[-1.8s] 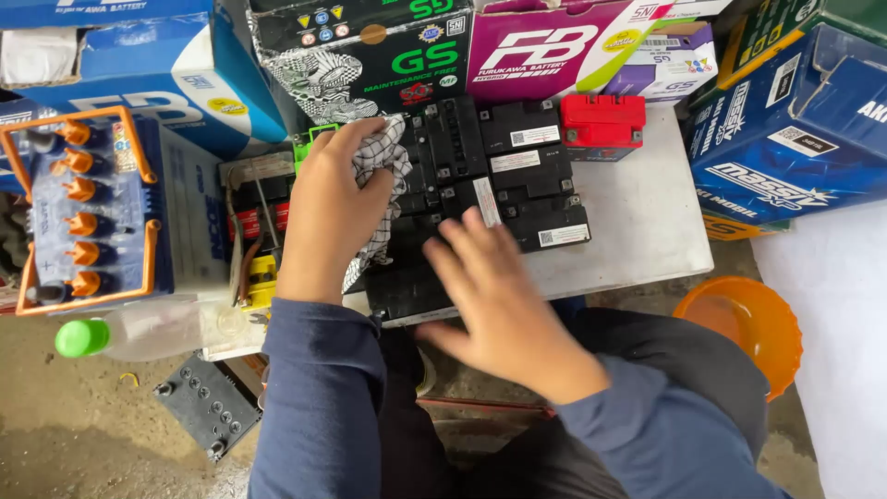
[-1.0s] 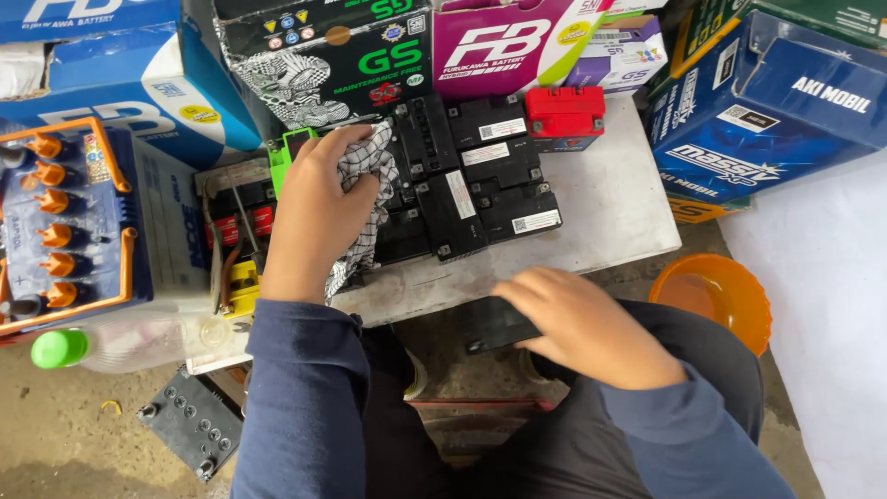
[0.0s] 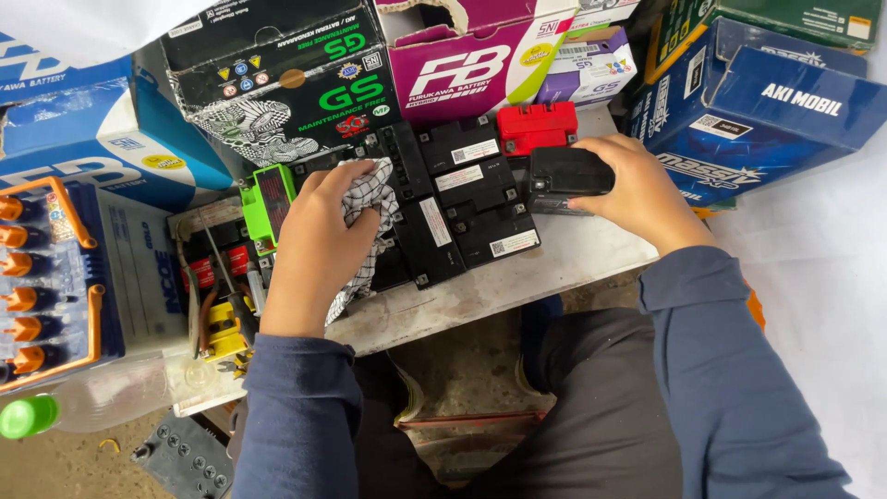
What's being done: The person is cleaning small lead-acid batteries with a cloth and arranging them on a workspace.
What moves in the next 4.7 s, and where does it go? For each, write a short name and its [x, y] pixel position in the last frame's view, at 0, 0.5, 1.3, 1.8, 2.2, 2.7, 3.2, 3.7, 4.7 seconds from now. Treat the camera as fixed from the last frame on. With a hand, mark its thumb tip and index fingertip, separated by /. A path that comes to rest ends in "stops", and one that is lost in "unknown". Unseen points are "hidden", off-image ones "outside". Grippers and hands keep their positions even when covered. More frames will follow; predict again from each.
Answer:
checkered cloth: [370, 215] [370, 221] [368, 208] [375, 208] [374, 212] [381, 217] [387, 226] [409, 229] [413, 228]
small black battery: [568, 177] [600, 172] [611, 163] stops
red-topped battery: [536, 128] [536, 128] [523, 132] [524, 137] [545, 121] [588, 182] [595, 232] [576, 230] [559, 232]
left hand: [368, 214]/[370, 161] [366, 223]/[375, 172] [363, 218]/[370, 168] [370, 217]/[380, 168] [372, 220]/[381, 173] [379, 220]/[388, 174] [384, 227]/[394, 179] [406, 233]/[420, 186] [408, 236]/[422, 190]
right hand: [573, 205]/[574, 147] [612, 197]/[624, 144] [530, 163]/[539, 110] [535, 161]/[521, 112] [560, 143]/[544, 86] [585, 215]/[597, 142] [594, 268]/[615, 208] [566, 259]/[596, 213] [636, 241]/[681, 215]

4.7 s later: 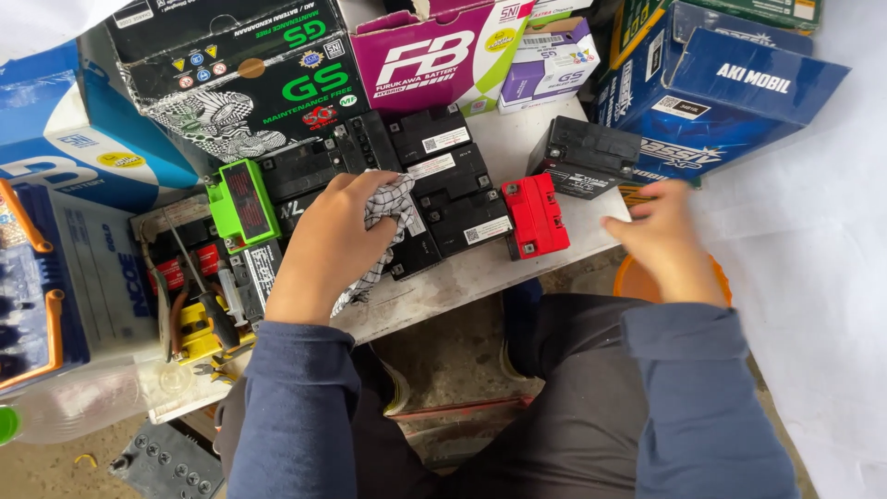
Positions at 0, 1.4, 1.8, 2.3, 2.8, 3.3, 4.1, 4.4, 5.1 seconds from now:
checkered cloth: [387, 219] [388, 222] [394, 222] [394, 226] [412, 227] [405, 285] [376, 198] [377, 209] [404, 271]
small black battery: [586, 157] [509, 117] [496, 120] stops
red-topped battery: [534, 216] [534, 216] [534, 216] [535, 213] [522, 195] [528, 200] stops
yellow-handled cutting pliers: [216, 370] [216, 370] [216, 370] [216, 370] [216, 370] [216, 370] [216, 375] [237, 357] [233, 367]
left hand: [382, 227]/[394, 180] [378, 232]/[388, 187] [384, 231]/[396, 187] [385, 237]/[396, 195] [406, 230]/[412, 181] [316, 305]/[366, 267] [233, 408]/[235, 373] [253, 389]/[250, 363] [223, 395]/[209, 374]
right hand: [607, 223]/[648, 196] [486, 139]/[532, 107] [495, 114]/[520, 106] [559, 193]/[553, 210] [551, 164]/[562, 177] [413, 283]/[405, 234] [372, 217]/[375, 173] [379, 236]/[373, 203] [409, 281]/[392, 251]

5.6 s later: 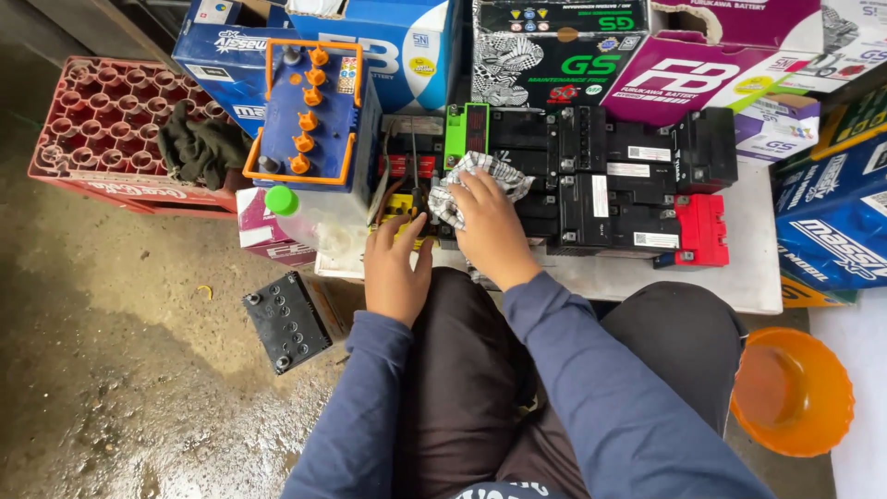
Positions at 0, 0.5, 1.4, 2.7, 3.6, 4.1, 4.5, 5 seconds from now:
checkered cloth: [474, 184] [503, 251] [539, 256] [796, 338] [713, 225] [773, 317] [770, 327] [765, 273]
black and orange screwdriver: [416, 180] [419, 185] [427, 162] [787, 254] [748, 232] [737, 252] [731, 270] [724, 274]
brown-handled pliers: [387, 189] [387, 189] hidden [820, 274] [760, 233] [738, 217] stops
clear plastic syringe: [435, 194] [435, 194] [438, 176] [791, 278] [767, 247] [765, 268] [771, 273] [765, 246]
left hand: [425, 241]/[424, 216] [436, 212]/[416, 192] [449, 199]/[420, 172] [795, 307]/[791, 264] [771, 271]/[750, 243] [752, 287]/[736, 263] [754, 296]/[732, 285] [739, 301]/[720, 292]
right hand: [465, 220]/[452, 187] [500, 267]/[492, 236] [538, 261]/[532, 227] [785, 284]/[767, 292] [729, 230]/[731, 220] [757, 289]/[769, 270] [756, 307]/[763, 282] [751, 267]/[766, 262]

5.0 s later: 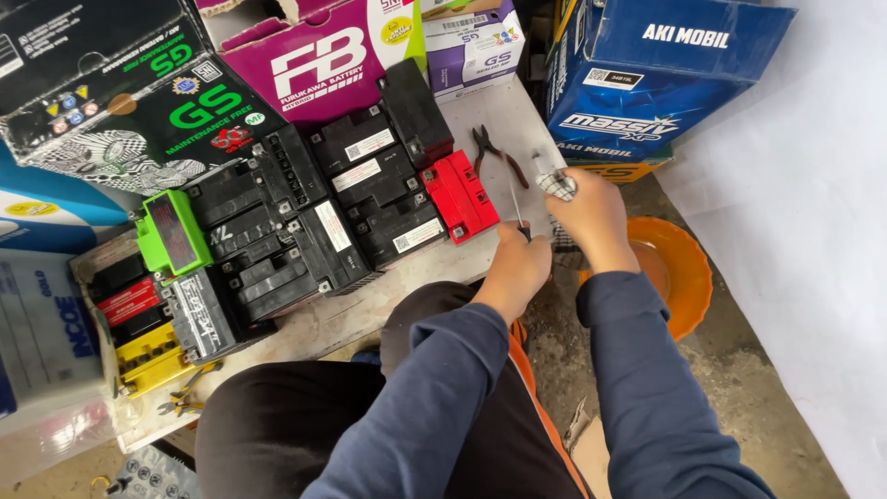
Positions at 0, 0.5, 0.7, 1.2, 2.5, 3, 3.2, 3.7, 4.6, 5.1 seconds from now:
checkered cloth: [557, 191] [552, 175] [560, 217] [544, 191] [313, 396] [325, 395] [329, 405] [329, 403] [547, 247] [545, 253]
black and orange screwdriver: [518, 216] [507, 200] [507, 199] [510, 198] [516, 228] stops
yellow-handled cutting pliers: [186, 396] [186, 396] [186, 396] [186, 396] [199, 391] [184, 403] [154, 447] [241, 364] [526, 171] [519, 184]
left hand: [539, 240]/[528, 233] [538, 248]/[513, 205] [540, 252]/[512, 207] [542, 252]/[518, 206] [237, 395]/[209, 411] [199, 417]/[190, 418] [173, 482]/[157, 462] [265, 422]/[242, 378] [129, 364]/[96, 348] [130, 357]/[131, 379]
right hand: [539, 195]/[557, 177] [541, 181]/[550, 161] [546, 199]/[553, 179] [535, 196]/[547, 179] [253, 405]/[270, 353] [264, 393]/[279, 358] [269, 411]/[268, 371] [286, 388]/[289, 352] [553, 187]/[551, 205] [543, 195]/[546, 197]

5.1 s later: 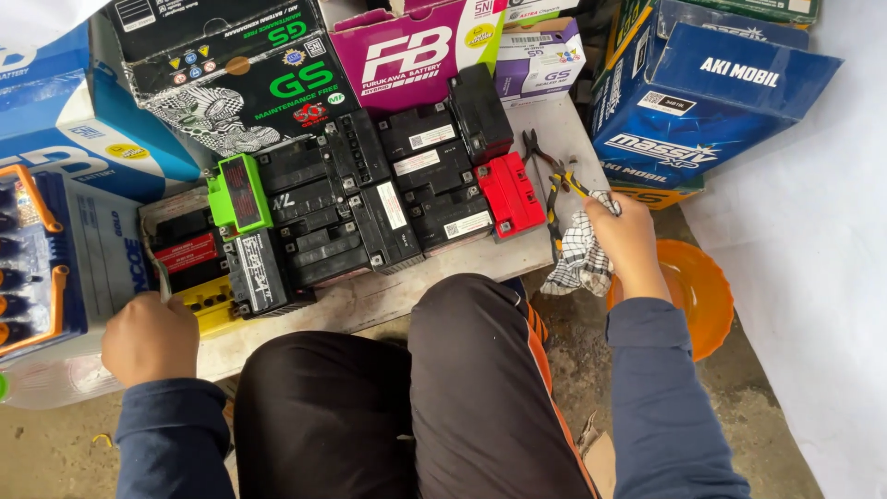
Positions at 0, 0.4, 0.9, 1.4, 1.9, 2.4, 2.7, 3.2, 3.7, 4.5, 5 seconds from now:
checkered cloth: [581, 252] [603, 235] [555, 172] [547, 179] [546, 177] [601, 193] [581, 318] [593, 230] [574, 191] [557, 179] [598, 213]
yellow-handled cutting pliers: [565, 184] [586, 159] [533, 114] [527, 120] [525, 119] [533, 126] stops
old toothbrush: [157, 266] [165, 267] [257, 251] [374, 251] [387, 255] [420, 240] [574, 230] [567, 170] [564, 156] [556, 140] [564, 183]
left hand: [173, 304]/[170, 325] [168, 309]/[160, 309] [280, 305]/[273, 297] [369, 303]/[368, 294] [379, 301]/[378, 290] [421, 299]/[422, 283] [559, 299]/[561, 271] [563, 271]/[566, 253] [561, 262]/[566, 256] [562, 263]/[563, 265] [563, 261]/[561, 252]
right hand: [587, 197]/[587, 201] [614, 175]/[606, 179] [551, 119]/[568, 141] [541, 128]/[546, 141] [543, 126]/[552, 142] [627, 127]/[622, 119] [563, 266]/[555, 257] [571, 201]/[580, 190] [566, 184]/[577, 176] [552, 172]/[556, 147] [603, 168]/[602, 151]

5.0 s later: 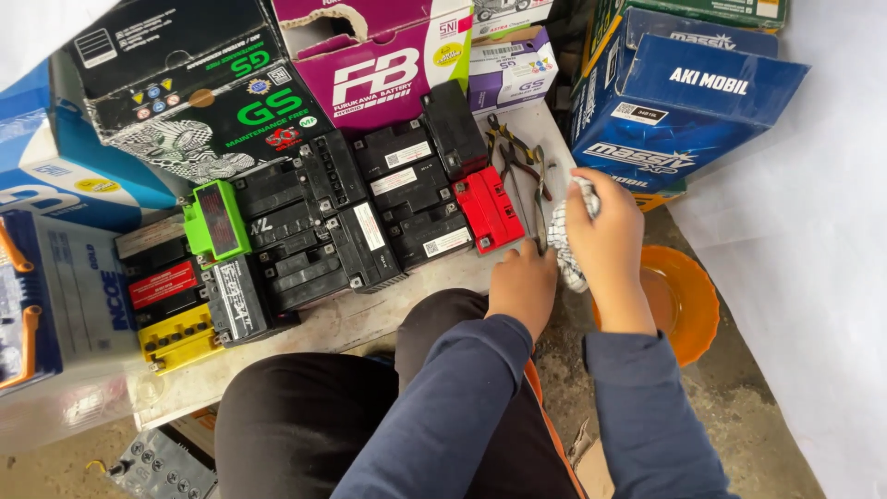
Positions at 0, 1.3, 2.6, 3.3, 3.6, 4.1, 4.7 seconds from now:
checkered cloth: [570, 233] [524, 229] [349, 243] [358, 251] [367, 267] [348, 239] [357, 253]
black and orange screwdriver: [527, 222] hidden [509, 267] stops
left hand: [541, 278]/[540, 269] [536, 242]/[494, 217] [303, 348]/[249, 317] [313, 362]/[258, 315] [311, 362]/[259, 314] [309, 366]/[260, 316] [309, 370]/[262, 317]
right hand: [573, 188]/[571, 172] [522, 150]/[520, 144] [342, 253]/[337, 222] [359, 266]/[352, 236] [371, 289]/[360, 258] [353, 246]/[344, 221] [358, 270]/[345, 239]

